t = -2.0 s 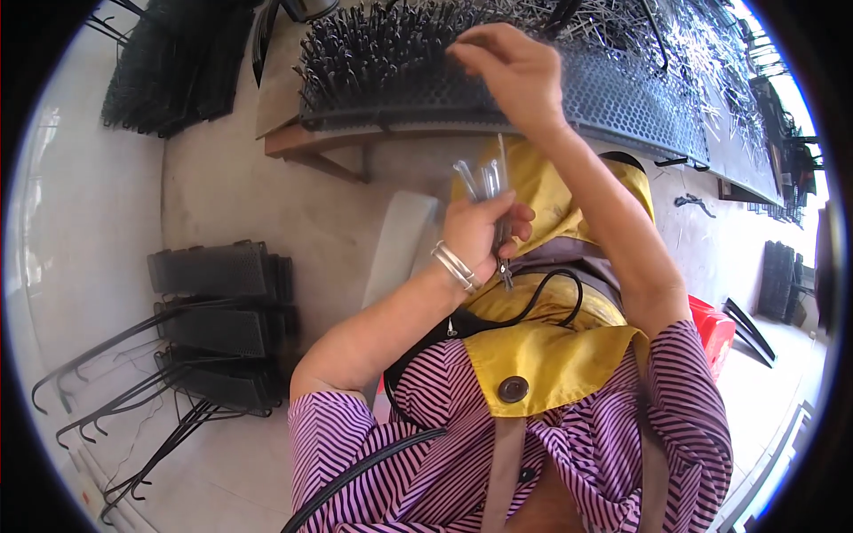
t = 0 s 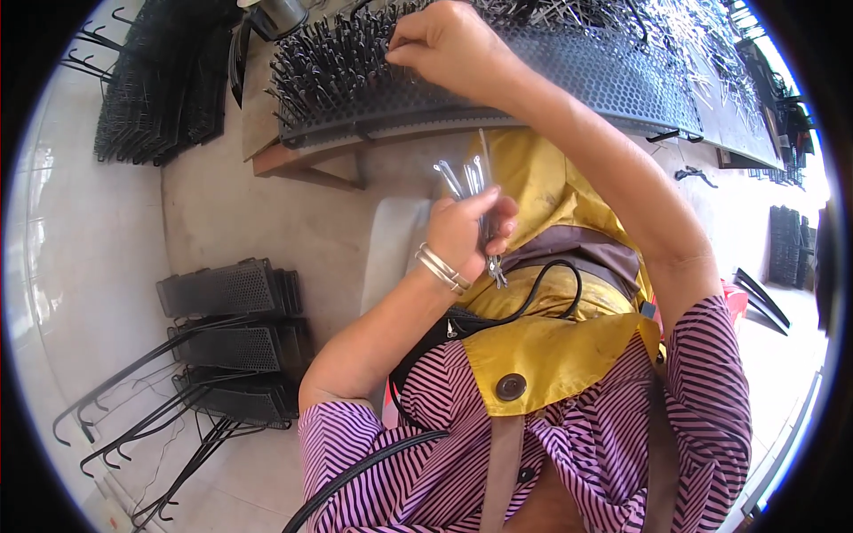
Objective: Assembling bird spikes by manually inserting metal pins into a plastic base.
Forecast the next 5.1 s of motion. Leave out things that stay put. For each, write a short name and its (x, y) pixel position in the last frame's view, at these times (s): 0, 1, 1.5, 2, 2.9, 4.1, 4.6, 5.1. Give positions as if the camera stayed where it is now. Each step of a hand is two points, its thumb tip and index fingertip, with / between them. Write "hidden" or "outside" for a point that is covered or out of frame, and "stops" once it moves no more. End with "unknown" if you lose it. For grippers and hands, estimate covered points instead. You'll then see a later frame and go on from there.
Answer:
bundle of metal pins: hidden (475, 200) (478, 200) (462, 207) (472, 202) (467, 205) (494, 222) (507, 251)
small bunch of metal pins: hidden hidden (502, 158) (503, 120) (418, 61) hidden hidden hidden
right hand: (397, 51)/(397, 44) (413, 82)/(436, 83) (500, 133)/(498, 137) (520, 88)/(510, 84) (424, 46)/(419, 37) (432, 84)/(421, 51) (505, 169)/(508, 185) (514, 193)/(497, 186)

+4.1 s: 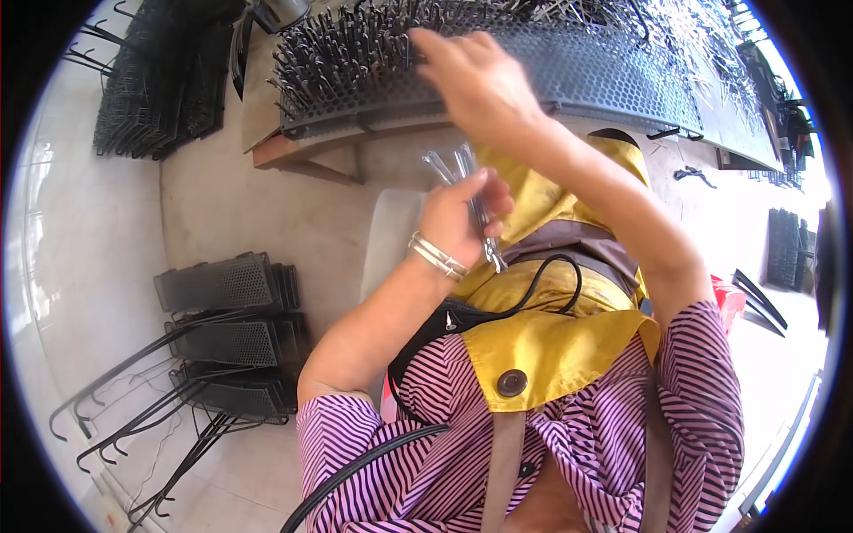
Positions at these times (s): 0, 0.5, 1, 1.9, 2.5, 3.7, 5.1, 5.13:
bundle of metal pins: (468, 197) (495, 214) (507, 244) (490, 205) (496, 202) (494, 189) (482, 203) (484, 199)
small bunch of metal pins: hidden hidden hidden hidden (535, 177) (418, 74) hidden hidden
left hand: (483, 173)/(491, 177) (513, 195)/(524, 197) (527, 240)/(532, 235) (514, 217)/(514, 206) (522, 214)/(524, 211) (520, 199)/(525, 203) (505, 203)/(509, 198) (504, 201)/(508, 197)
right hand: (435, 76)/(424, 43) (506, 162)/(509, 178) (515, 186)/(498, 179) (529, 158)/(522, 164) (543, 144)/(533, 151) (432, 64)/(426, 57) (514, 173)/(512, 174) (517, 169)/(513, 170)

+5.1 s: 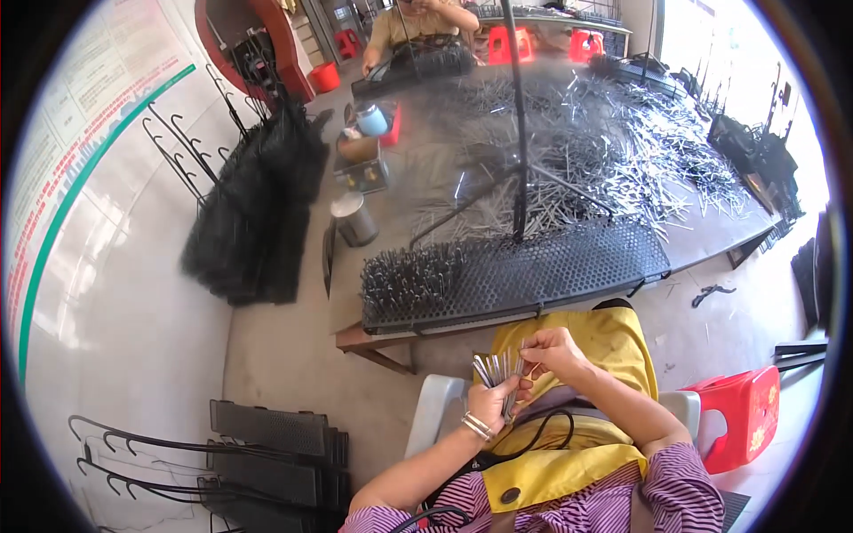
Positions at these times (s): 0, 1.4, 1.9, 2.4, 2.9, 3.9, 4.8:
bundle of metal pins: (501, 377) (515, 398) (501, 393) (500, 392) (501, 395) (499, 391) (516, 396)
small bunch of metal pins: hidden (526, 281) (496, 240) (483, 244) (474, 239) (462, 231) hidden
left hand: (516, 376)/(520, 373) (526, 393)/(530, 392) (516, 389)/(519, 388) (515, 391)/(518, 389) (516, 393)/(519, 389) (514, 388)/(516, 385) (531, 394)/(539, 393)
right hand: (523, 351)/(521, 352) (551, 253)/(548, 256) (509, 230)/(505, 223) (493, 236)/(488, 231) (481, 231)/(479, 227) (464, 226)/(467, 221) (521, 374)/(520, 380)

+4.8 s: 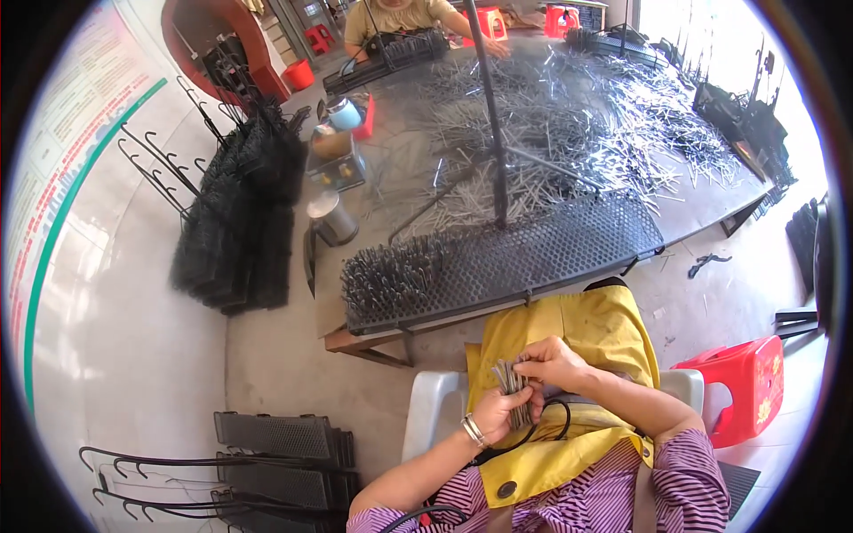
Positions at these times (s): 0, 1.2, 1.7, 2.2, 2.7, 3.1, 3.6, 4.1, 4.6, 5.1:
bundle of metal pins: (513, 390) (483, 386) (487, 389) (488, 393) (490, 401) stops
small bunch of metal pins: hidden (521, 365) (512, 253) (495, 220) (491, 217) (490, 225) (494, 224) (477, 223) (464, 220) (466, 212)
left hand: (529, 387)/(537, 386) (500, 369)/(507, 369) (502, 377)/(511, 375) (501, 381)/(511, 383) (505, 389)/(513, 390) stops
right hand: (517, 368)/(517, 374) (530, 332)/(529, 331) (534, 225)/(529, 224) (506, 210)/(502, 205) (498, 212)/(494, 208) (500, 222)/(496, 217) (499, 221)/(498, 215) (478, 227)/(481, 217) (469, 222)/(471, 214) (467, 212)/(470, 206)

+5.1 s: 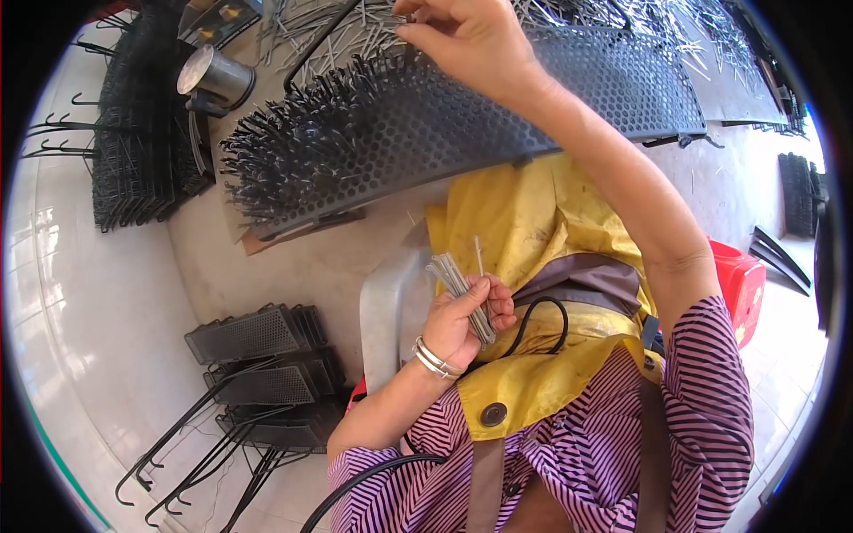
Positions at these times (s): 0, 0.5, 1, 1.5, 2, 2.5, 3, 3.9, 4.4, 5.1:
bundle of metal pins: (461, 296) (460, 294) (465, 293) (482, 293) (467, 281) (485, 286) (458, 272) stops
small bunch of metal pins: (409, 24) (390, 44) hidden hidden hidden hidden hidden hidden hidden hidden
small bunch of metal pins: hidden hidden hidden hidden hidden (504, 261) (502, 198) (418, 58) (395, 62) (362, 56)
left hand: (482, 282)/(493, 283) (481, 280)/(494, 282) (487, 281)/(498, 282) (503, 284)/(514, 287) (492, 266)/(505, 264) (506, 272)/(521, 266) (468, 255)/(482, 250) (477, 261)/(492, 258) stops
right hand: (412, 24)/(417, 14) (408, 45)/(406, 35) (449, 43)/(428, 10) (451, 67)/(414, 34) (502, 221)/(495, 222) (501, 243)/(509, 247) (531, 149)/(524, 146) (425, 44)/(424, 29) (396, 55)/(393, 41) (366, 48)/(371, 40)

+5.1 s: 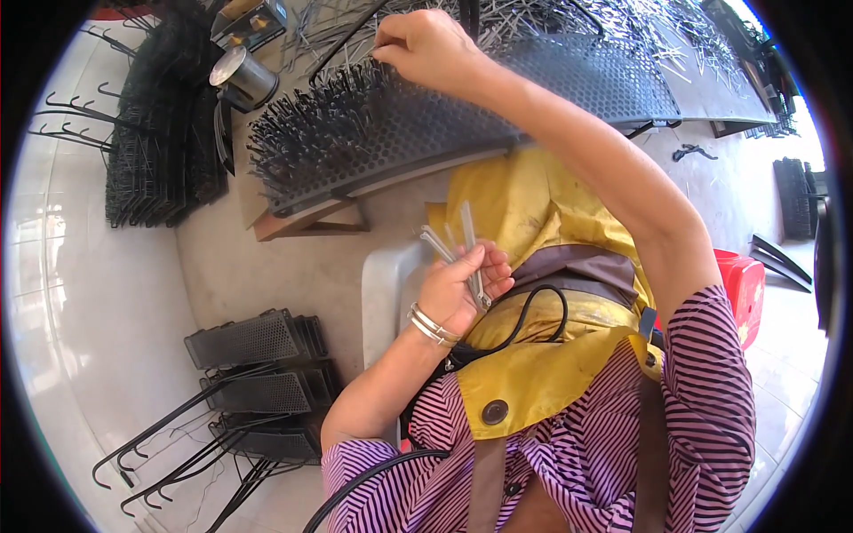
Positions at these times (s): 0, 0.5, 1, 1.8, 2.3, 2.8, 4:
small bunch of metal pins: (378, 59) (381, 48) (368, 53) (359, 58) (385, 42) hidden hidden
right hand: (383, 51)/(386, 46) (387, 45)/(384, 41) (381, 49)/(367, 42) (375, 61)/(364, 55) (391, 47)/(393, 45) (378, 58)/(371, 40) (407, 47)/(418, 49)

